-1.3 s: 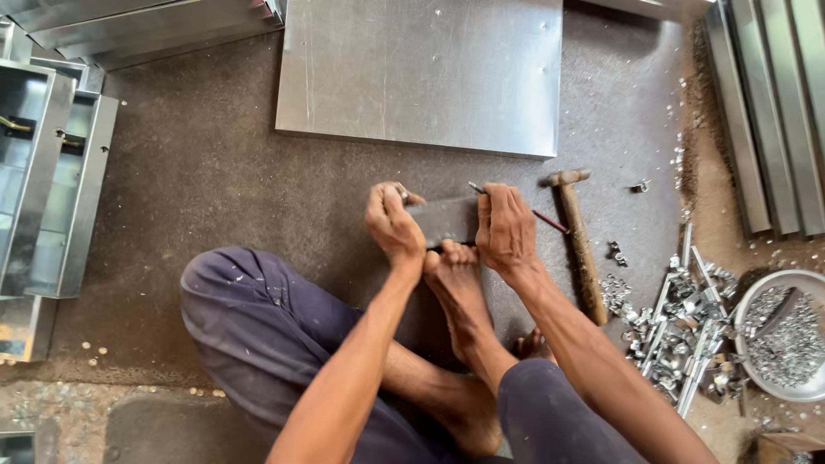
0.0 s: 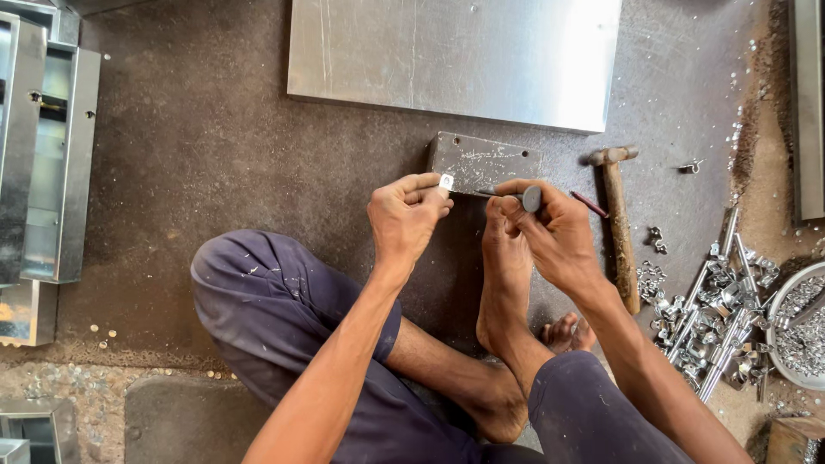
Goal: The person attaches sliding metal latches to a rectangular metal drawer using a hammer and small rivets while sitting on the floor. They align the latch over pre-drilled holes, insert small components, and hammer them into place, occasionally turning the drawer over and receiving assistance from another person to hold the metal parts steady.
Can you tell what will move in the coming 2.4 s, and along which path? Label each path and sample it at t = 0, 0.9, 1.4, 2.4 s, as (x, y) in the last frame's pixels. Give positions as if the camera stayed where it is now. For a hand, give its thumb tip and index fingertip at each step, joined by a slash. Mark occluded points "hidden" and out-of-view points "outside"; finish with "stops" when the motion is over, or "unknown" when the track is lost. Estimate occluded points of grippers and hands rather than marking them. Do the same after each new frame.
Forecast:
wooden-handled hammer: (620, 222) (620, 222) (623, 218) (552, 247)
steel punch: (518, 197) (470, 178) (437, 172) (469, 180)
small shiny latch bracket: (446, 183) (444, 183) (455, 197) (471, 206)
left hand: (440, 186)/(438, 176) (450, 195)/(451, 158) (465, 184)/(459, 180) (474, 192)/(468, 179)
right hand: (504, 206)/(501, 192) (454, 189)/(459, 179) (612, 264)/(648, 249) (581, 321)/(587, 274)

